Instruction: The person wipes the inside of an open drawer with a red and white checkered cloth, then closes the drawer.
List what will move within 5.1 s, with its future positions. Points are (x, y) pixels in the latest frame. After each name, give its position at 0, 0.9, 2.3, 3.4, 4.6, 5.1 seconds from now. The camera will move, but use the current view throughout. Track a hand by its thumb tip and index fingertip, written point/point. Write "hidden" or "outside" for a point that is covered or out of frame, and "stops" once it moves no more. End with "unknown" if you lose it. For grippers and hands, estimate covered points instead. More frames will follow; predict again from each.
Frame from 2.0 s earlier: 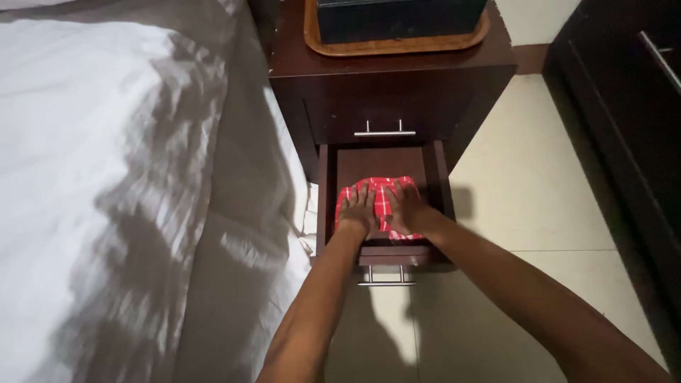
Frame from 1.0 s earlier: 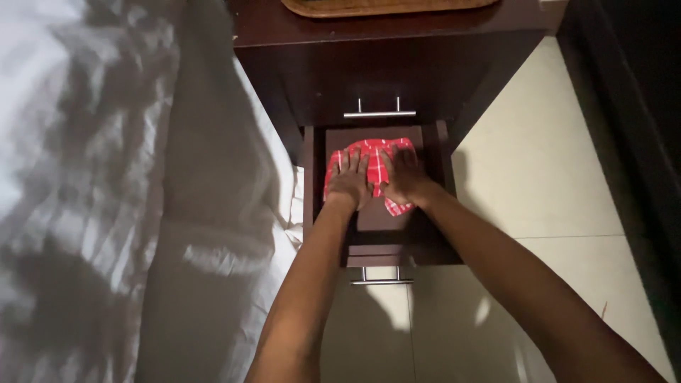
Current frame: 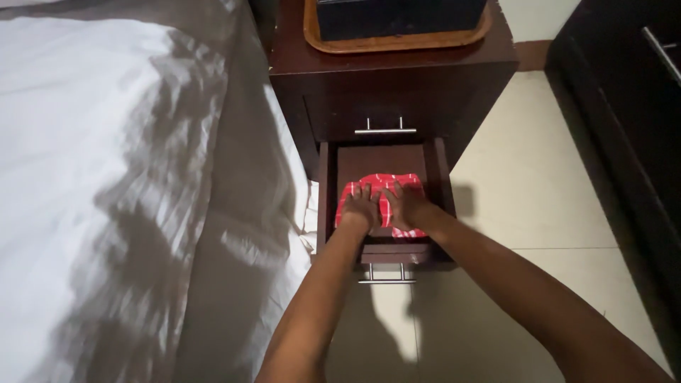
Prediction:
red and white checkered cloth: (382, 202) (376, 191) (372, 191) (372, 216) (364, 179) (371, 197)
left hand: (378, 221)/(378, 188) (375, 210)/(371, 180) (367, 215)/(367, 181) (360, 233)/(361, 206) (356, 196)/(356, 170) (362, 222)/(363, 190)
right hand: (391, 222)/(383, 187) (382, 214)/(379, 177) (382, 215)/(373, 179) (381, 230)/(375, 206) (378, 195)/(368, 166) (382, 217)/(374, 185)

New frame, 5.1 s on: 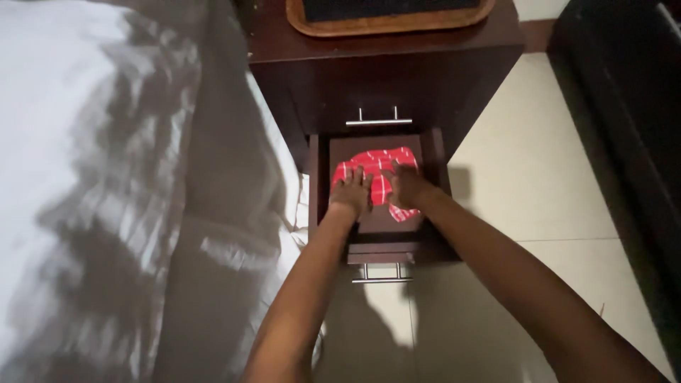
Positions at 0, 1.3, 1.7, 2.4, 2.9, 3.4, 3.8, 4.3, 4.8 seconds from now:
red and white checkered cloth: (378, 180) (377, 166) (366, 155) (367, 196) (375, 190) (369, 161) (368, 180) (381, 190) (376, 163)
left hand: (369, 204)/(370, 173) (369, 190)/(366, 160) (359, 175)/(352, 151) (367, 217)/(362, 188) (372, 207)/(370, 178) (369, 183)/(361, 155) (364, 204)/(357, 176) (382, 209)/(377, 180) (376, 183)/(368, 158)
right hand: (389, 199)/(381, 167) (376, 191)/(383, 159) (363, 178)/(370, 148) (370, 219)/(372, 186) (385, 217)/(380, 182) (371, 186)/(373, 151) (377, 215)/(377, 204) (389, 209)/(387, 176) (388, 187)/(382, 154)

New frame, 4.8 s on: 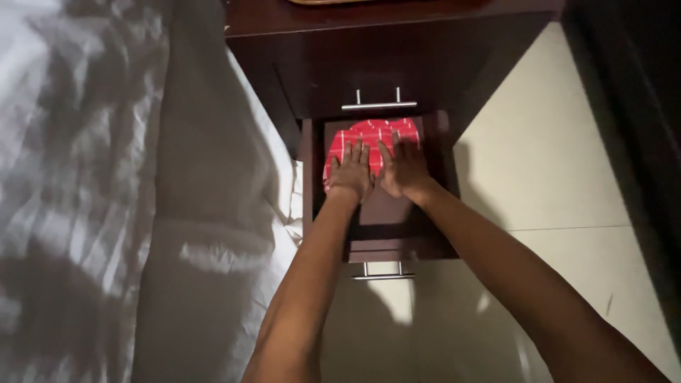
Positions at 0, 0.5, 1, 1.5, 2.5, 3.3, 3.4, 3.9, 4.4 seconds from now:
red and white checkered cloth: (373, 150) (371, 162) (383, 175) (372, 157) (378, 193) (367, 174) (366, 181) (379, 195) (377, 168)
left hand: (374, 173)/(365, 145) (366, 188)/(359, 157) (384, 192)/(384, 160) (379, 177)/(372, 145) (388, 210)/(378, 178) (367, 197)/(359, 164) (368, 203)/(358, 170) (383, 213)/(377, 181) (380, 190)/(372, 159)
right hand: (387, 178)/(380, 140) (381, 198)/(372, 154) (391, 194)/(392, 160) (380, 182)/(379, 145) (389, 216)/(387, 177) (377, 205)/(370, 164) (384, 217)/(367, 171) (393, 213)/(389, 178) (391, 191)/(384, 153)

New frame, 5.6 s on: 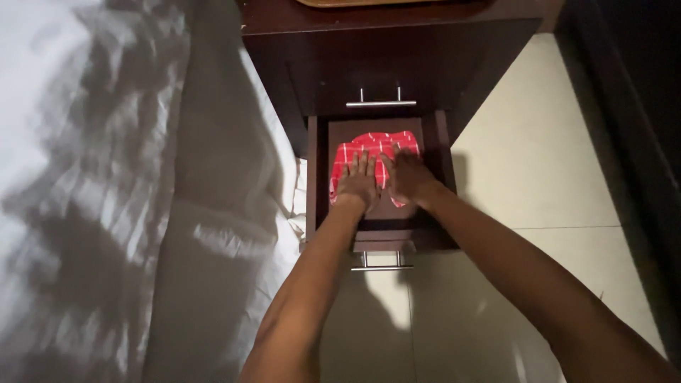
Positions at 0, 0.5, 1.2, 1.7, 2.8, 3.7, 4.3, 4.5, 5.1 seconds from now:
left hand: (379, 185)/(372, 155) (369, 180)/(361, 150) (371, 194)/(363, 163) (372, 188)/(364, 156) (377, 191)/(366, 162) (371, 198)/(365, 166) (372, 200)/(366, 168) (370, 186)/(366, 158) (368, 187)/(364, 158)
right hand: (387, 187)/(383, 152) (376, 183)/(369, 147) (379, 197)/(370, 161) (383, 192)/(370, 154) (382, 197)/(375, 157) (383, 198)/(374, 159) (386, 203)/(377, 164) (388, 194)/(375, 155) (385, 191)/(374, 156)

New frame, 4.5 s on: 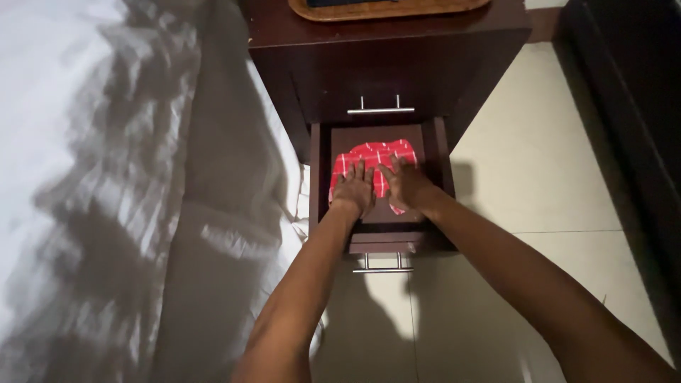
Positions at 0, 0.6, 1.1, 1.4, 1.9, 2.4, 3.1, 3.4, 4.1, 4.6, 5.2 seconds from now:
red and white checkered cloth: (376, 172) (375, 172) (379, 187) (380, 181) (378, 166) (378, 182) (379, 183) (377, 171) (380, 181) (382, 184) (380, 171)

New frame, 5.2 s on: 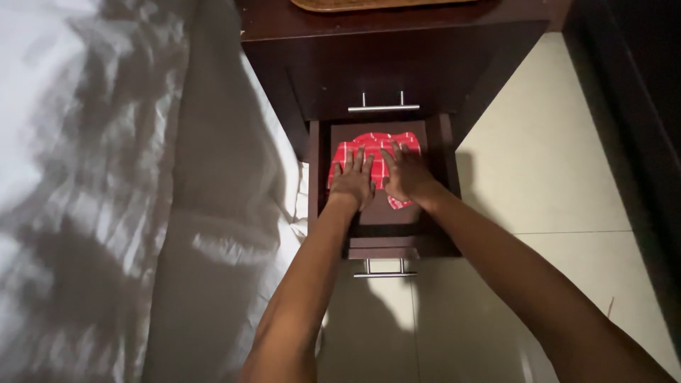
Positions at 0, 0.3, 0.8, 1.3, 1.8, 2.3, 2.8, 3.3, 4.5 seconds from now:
red and white checkered cloth: (377, 166) (375, 168) (380, 179) (380, 179) (377, 161) (378, 175) (381, 184) (378, 165) (379, 181)
left hand: (373, 184)/(371, 154) (372, 184)/(369, 156) (380, 194)/(373, 170) (381, 196)/(375, 164) (381, 178)/(372, 149) (377, 192)/(372, 160) (385, 198)/(379, 171) (385, 181)/(375, 152) (381, 183)/(374, 154)
right hand: (386, 185)/(383, 147) (384, 187)/(381, 149) (392, 195)/(386, 163) (391, 195)/(386, 159) (382, 180)/(383, 144) (387, 193)/(383, 155) (390, 202)/(387, 165) (383, 186)/(381, 149) (382, 191)/(386, 160)

